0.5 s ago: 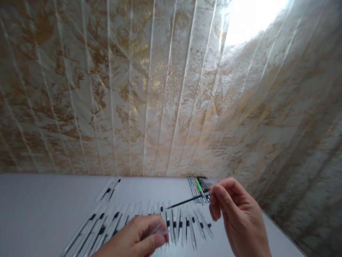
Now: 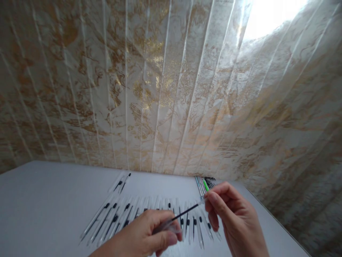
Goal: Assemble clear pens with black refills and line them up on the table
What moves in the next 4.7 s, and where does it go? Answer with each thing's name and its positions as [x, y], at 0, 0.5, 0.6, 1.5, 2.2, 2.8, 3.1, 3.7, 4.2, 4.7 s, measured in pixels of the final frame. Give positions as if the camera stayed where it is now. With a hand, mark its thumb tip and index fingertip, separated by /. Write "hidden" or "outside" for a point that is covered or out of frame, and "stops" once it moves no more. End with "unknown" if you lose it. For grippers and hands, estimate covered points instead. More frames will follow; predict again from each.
clear pen barrel: [163, 227] [145, 237] [147, 237] hidden [165, 214] [164, 223] [162, 226] [161, 219] [161, 228] [161, 225]
black pen end plug: hidden [153, 215] [153, 216] [160, 214] [175, 206] [170, 219] hidden hidden hidden hidden
left hand: [181, 237]/[179, 244] [164, 191]/[165, 202] [162, 194]/[162, 204] unknown
right hand: [207, 192]/[208, 204] [162, 216]/[157, 216] [159, 216]/[156, 216] [164, 214]/[158, 217] [176, 209]/[171, 209] [171, 216]/[168, 218] [166, 217]/[169, 227] [168, 210]/[176, 228] [168, 213]/[181, 240] [168, 210]/[181, 238]

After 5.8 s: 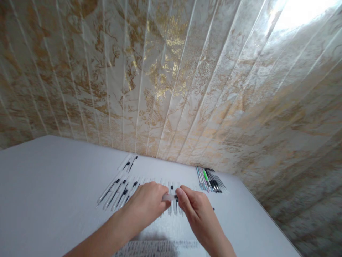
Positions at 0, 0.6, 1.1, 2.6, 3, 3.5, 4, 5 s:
clear pen barrel: [169, 198] [169, 198] [169, 196] [233, 249] outside outside stops
black pen end plug: [176, 197] [175, 197] [175, 196] outside outside outside outside outside
clear pen cap: hidden hidden hidden [166, 223] [158, 235] stops
left hand: [162, 200]/[161, 209] [163, 201]/[161, 209] [163, 198]/[163, 206] [177, 220]/[163, 228] [171, 232]/[156, 241] stops
right hand: [177, 190]/[185, 208] [177, 191]/[183, 205] [177, 189]/[185, 205] [202, 224]/[204, 228] [186, 256]/outside outside stops

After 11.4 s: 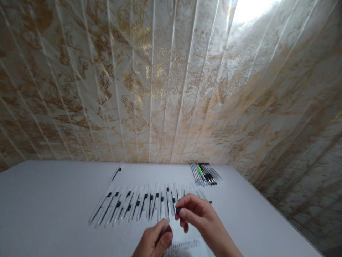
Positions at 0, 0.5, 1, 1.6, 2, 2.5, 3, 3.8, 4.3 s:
black pen end plug: [178, 211] [172, 221] [173, 223] hidden hidden hidden hidden hidden [172, 227]
right hand: [177, 213]/[177, 211] [172, 222]/[172, 223] [174, 225]/[172, 227] [175, 228]/[176, 233] [171, 222]/[183, 241] [169, 218]/[178, 233] [170, 220]/[179, 233] [171, 218]/[180, 232] [170, 215]/[179, 230]

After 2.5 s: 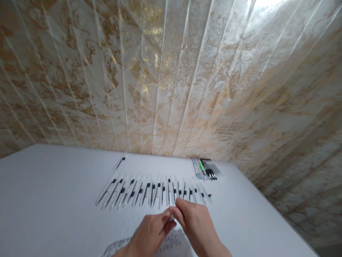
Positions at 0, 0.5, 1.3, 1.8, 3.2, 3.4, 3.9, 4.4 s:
clear pen barrel: [171, 217] [169, 215] [169, 212] [170, 215] [215, 235] [205, 231] [205, 236] [203, 235]
black pen end plug: hidden hidden hidden [173, 213] [239, 241] [222, 234] [221, 238] [219, 238]
left hand: [173, 219]/[173, 227] [172, 216]/[172, 224] [170, 215]/[170, 222] [169, 217]/[173, 220] [173, 222]/[172, 227] [172, 218]/[173, 223] stops
right hand: [171, 206]/[178, 219] [172, 207]/[179, 219] [173, 205]/[181, 219] [171, 203]/[180, 217] [192, 226]/[194, 230] [187, 228]/[190, 233] [185, 229]/[191, 237] [184, 229]/[190, 238]

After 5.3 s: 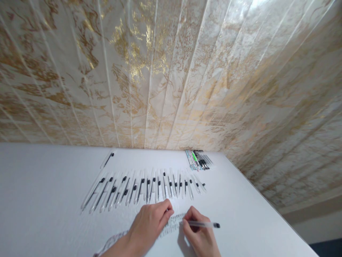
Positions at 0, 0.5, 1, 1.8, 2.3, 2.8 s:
clear pen barrel: [201, 224] [201, 224] [201, 223] [203, 224] [209, 225] [200, 224]
black pen end plug: [216, 225] [217, 225] [217, 224] [219, 225] [229, 238] [221, 230]
left hand: [170, 210]/[169, 218] [170, 210]/[170, 217] [170, 208]/[168, 215] [168, 205]/[167, 214] [171, 208]/[173, 212] [171, 218]/[179, 209]
right hand: [183, 220]/[189, 228] [183, 221]/[189, 228] [184, 220]/[189, 227] [185, 221]/[190, 228] [191, 213]/[189, 217] [185, 220]/[181, 223]

